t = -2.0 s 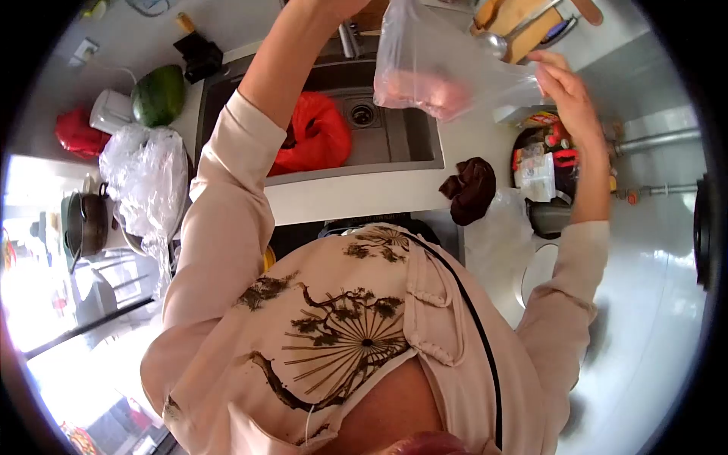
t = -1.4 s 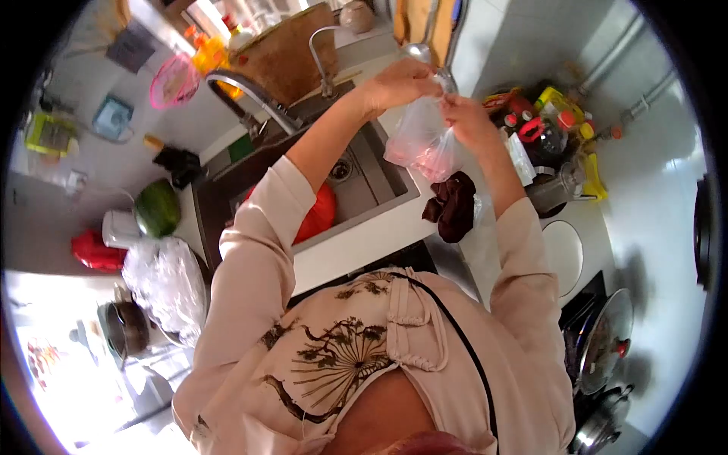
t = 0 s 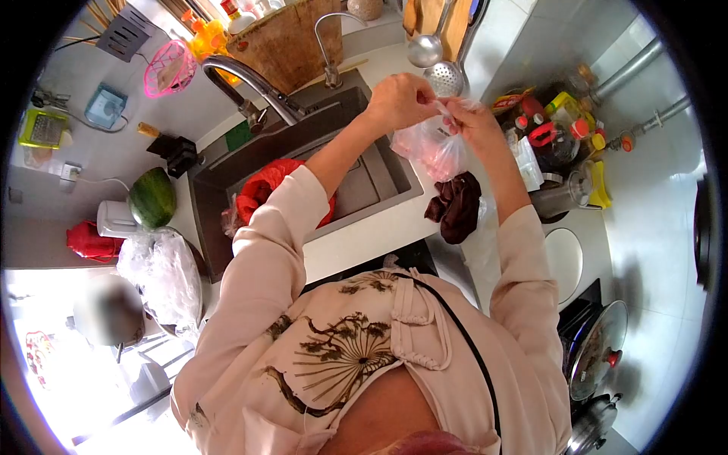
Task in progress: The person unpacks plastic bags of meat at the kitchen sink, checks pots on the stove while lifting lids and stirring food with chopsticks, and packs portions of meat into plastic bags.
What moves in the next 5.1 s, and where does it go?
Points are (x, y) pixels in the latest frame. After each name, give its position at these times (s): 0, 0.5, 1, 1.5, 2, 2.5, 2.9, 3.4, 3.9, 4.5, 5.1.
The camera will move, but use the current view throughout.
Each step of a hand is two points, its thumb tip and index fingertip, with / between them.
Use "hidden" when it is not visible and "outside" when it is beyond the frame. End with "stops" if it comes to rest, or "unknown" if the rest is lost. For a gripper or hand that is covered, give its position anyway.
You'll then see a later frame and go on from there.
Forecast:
small clear plastic bag of meat: (430, 143) (430, 144) (425, 152) (419, 157) (423, 166) (424, 156) (422, 156) (411, 134) (348, 156) (362, 173) (378, 175)
left hand: (433, 110)/(426, 104) (441, 103)/(454, 93) (391, 110)/(389, 110) (439, 119)/(441, 108) (424, 146)/(422, 142) (439, 134)/(442, 130) (425, 124)/(425, 122) (410, 94)/(408, 90) (301, 193)/(302, 188) (307, 193)/(309, 189) (387, 193)/(393, 187)
right hand: (451, 101)/(441, 103) (455, 102)/(457, 100) (455, 181)/(462, 184) (435, 132)/(435, 129) (448, 133)/(445, 130) (444, 144)/(444, 129) (435, 152)/(443, 146) (422, 128)/(430, 124) (359, 153)/(365, 152) (366, 182)/(375, 170) (500, 261)/(517, 252)

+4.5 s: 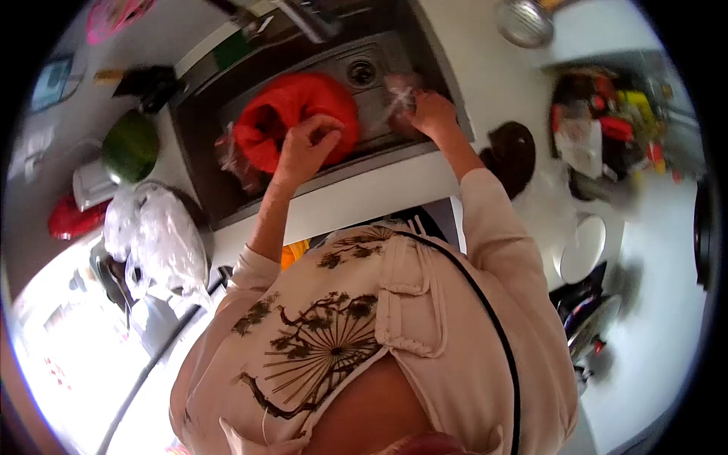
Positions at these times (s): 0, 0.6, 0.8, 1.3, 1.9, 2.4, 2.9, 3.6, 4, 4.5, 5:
clear plastic bag with handles: (525, 229) (525, 229) (525, 229) (588, 211) (549, 198) (415, 140) (369, 140) (435, 165) (452, 154) (416, 131) (399, 110)
left hand: (337, 135)/(339, 128) (446, 147)/(453, 140) (476, 167)/(483, 161) (492, 183)/(499, 173) (481, 119)/(488, 122) (347, 140)/(362, 119) (305, 167)/(330, 138) (353, 161)/(359, 155) (337, 144)/(346, 139) (267, 135)/(269, 121) (312, 100)/(316, 95)
right hand: (406, 114)/(417, 98) (544, 245)/(562, 243) (559, 222)/(578, 216) (605, 236)/(605, 229) (594, 218)/(618, 213) (471, 233)/(514, 191) (392, 157)/(373, 147) (484, 153)/(480, 154) (520, 152)/(521, 134) (504, 100)/(487, 94) (490, 111)/(477, 105)

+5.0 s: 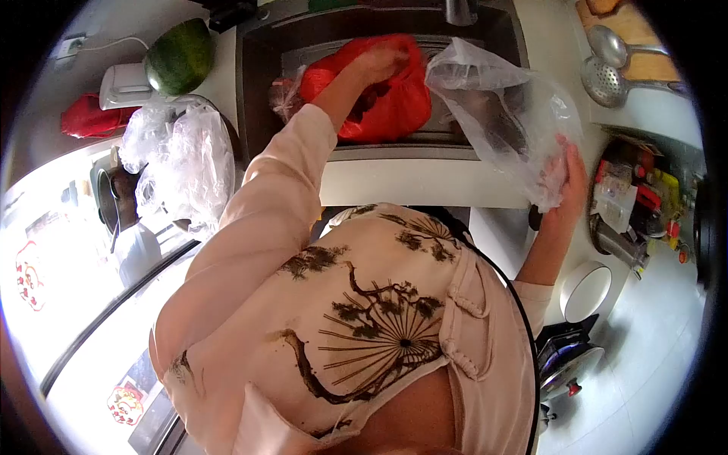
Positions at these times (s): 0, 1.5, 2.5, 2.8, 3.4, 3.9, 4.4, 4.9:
clear plastic bag with handles: (506, 114) (508, 145) (453, 90) (446, 101) (500, 121) (497, 129) (488, 141) (485, 136)
slice of raw meat: hidden hidden (330, 84) (418, 104) hidden hidden hidden hidden
left hand: (400, 73)/(402, 70) (384, 101)/(376, 91) (333, 86)/(328, 68) (437, 91)/(434, 80) (344, 84)/(345, 82) (361, 82)/(356, 70) (351, 90)/(351, 73) (350, 88)/(342, 73)
right hand: (572, 146)/(560, 137) (542, 154)/(530, 150) (506, 100)/(500, 88) (489, 102)/(483, 85) (564, 123)/(548, 92) (568, 141)/(546, 107) (551, 145)/(531, 115) (553, 145)/(531, 115)

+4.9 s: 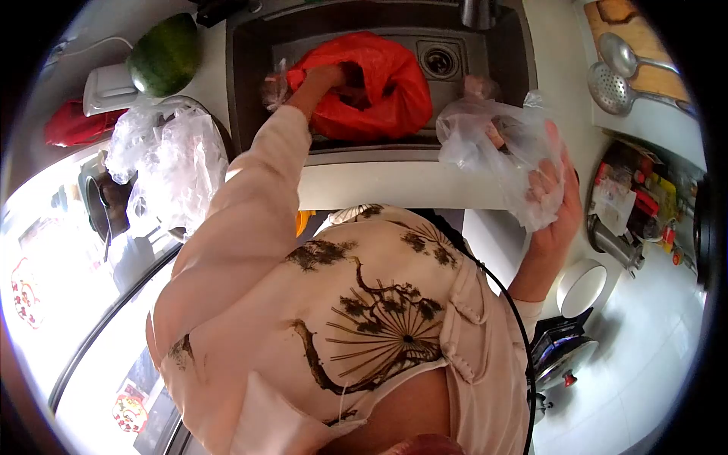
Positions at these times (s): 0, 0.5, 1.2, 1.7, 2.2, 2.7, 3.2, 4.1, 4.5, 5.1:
clear plastic bag with handles: (500, 150) (504, 145) (497, 177) (500, 159) (490, 160) (497, 152) (503, 154) (502, 158) (502, 152) (494, 148)
slice of raw meat: hidden (344, 88) (501, 160) hidden hidden hidden hidden hidden hidden hidden
slice of raw meat: hidden hidden hidden hidden hidden (351, 84) (496, 149) hidden hidden hidden
left hand: (350, 85)/(339, 68) (325, 110)/(325, 92) (489, 158)/(507, 152) (349, 81)/(343, 79) (349, 76)/(347, 71) (344, 96)/(343, 73) (485, 156)/(511, 141) (367, 91)/(366, 82) (375, 94)/(372, 87) (375, 102)/(374, 92)
right hand: (569, 167)/(546, 130) (564, 145)/(543, 108) (542, 197)/(536, 134) (567, 171)/(561, 126) (563, 178)/(558, 134) (560, 165)/(556, 122) (559, 171)/(554, 123) (569, 177)/(565, 134) (566, 169)/(561, 128) (559, 162)/(555, 124)

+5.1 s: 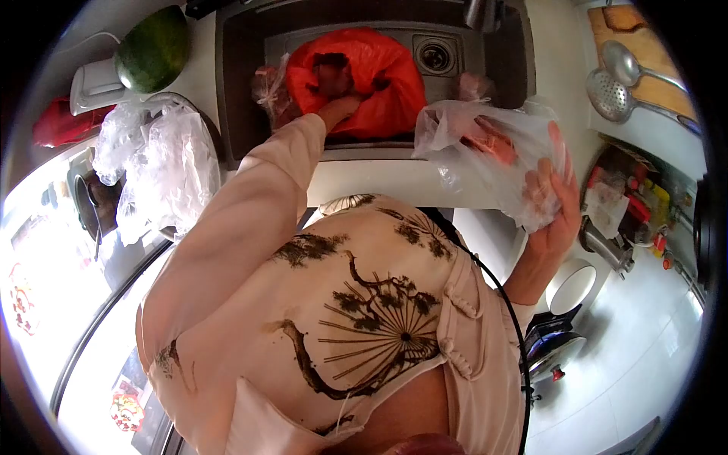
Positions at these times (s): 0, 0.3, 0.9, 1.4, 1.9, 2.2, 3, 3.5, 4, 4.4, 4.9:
clear plastic bag with handles: (491, 155) (490, 153) (492, 153) (494, 153) (495, 157) (498, 169) (605, 192) (606, 175) (623, 197) (609, 213) (607, 188)
slice of raw meat: hidden hidden hidden (343, 89) (323, 102) (504, 157) hidden hidden hidden hidden hidden
left hand: (368, 96)/(367, 86) (372, 102)/(371, 90) (370, 104)/(366, 86) (345, 81)/(346, 73) (315, 122)/(314, 94) (489, 154)/(507, 134) (538, 126)/(541, 85) (676, 142)/(663, 146) (669, 151)/(661, 143) (651, 198)/(644, 183) (633, 148)/(632, 131)
right hand: (557, 175)/(554, 133) (556, 168)/(553, 132) (556, 170)/(555, 131) (558, 171)/(553, 128) (558, 175)/(545, 128) (557, 183)/(548, 131) (674, 211)/(668, 182) (647, 224)/(650, 220) (675, 220)/(672, 194) (624, 171)/(641, 151) (643, 160)/(639, 151)

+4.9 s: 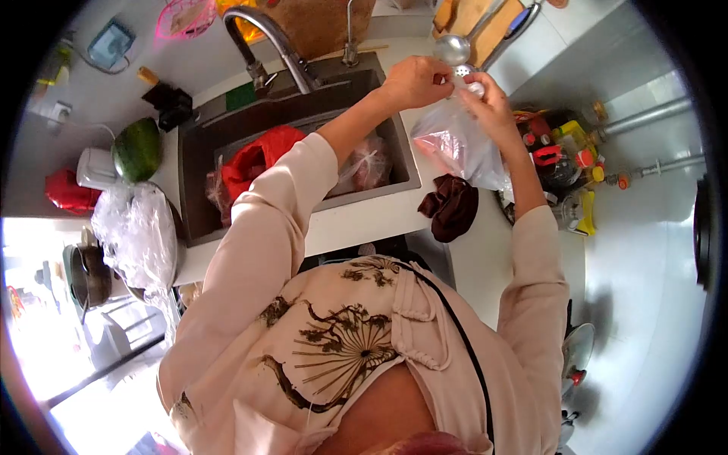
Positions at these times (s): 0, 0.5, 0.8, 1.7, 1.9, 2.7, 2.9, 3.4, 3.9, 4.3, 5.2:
clear plastic bag with handles: (457, 139) (455, 144) (455, 144) (454, 137) (447, 139) (448, 151) (447, 153) (456, 157) (440, 145) (441, 149) (373, 189)
left hand: (450, 89)/(445, 79) (446, 91)/(445, 86) (439, 98)/(446, 90) (463, 83)/(461, 89) (444, 83)/(442, 83) (421, 94)/(418, 94) (411, 93)/(407, 92) (454, 134)/(460, 132) (431, 106)/(433, 104) (434, 106)/(434, 106) (336, 146)/(343, 125)
right hand: (463, 88)/(464, 88) (470, 85)/(456, 90) (465, 106)/(463, 101) (472, 97)/(482, 96) (468, 102)/(478, 103) (479, 183)/(485, 185) (478, 180)/(486, 182) (466, 104)/(471, 99) (482, 137)/(483, 131) (395, 183)/(397, 181) (268, 293)/(266, 293)

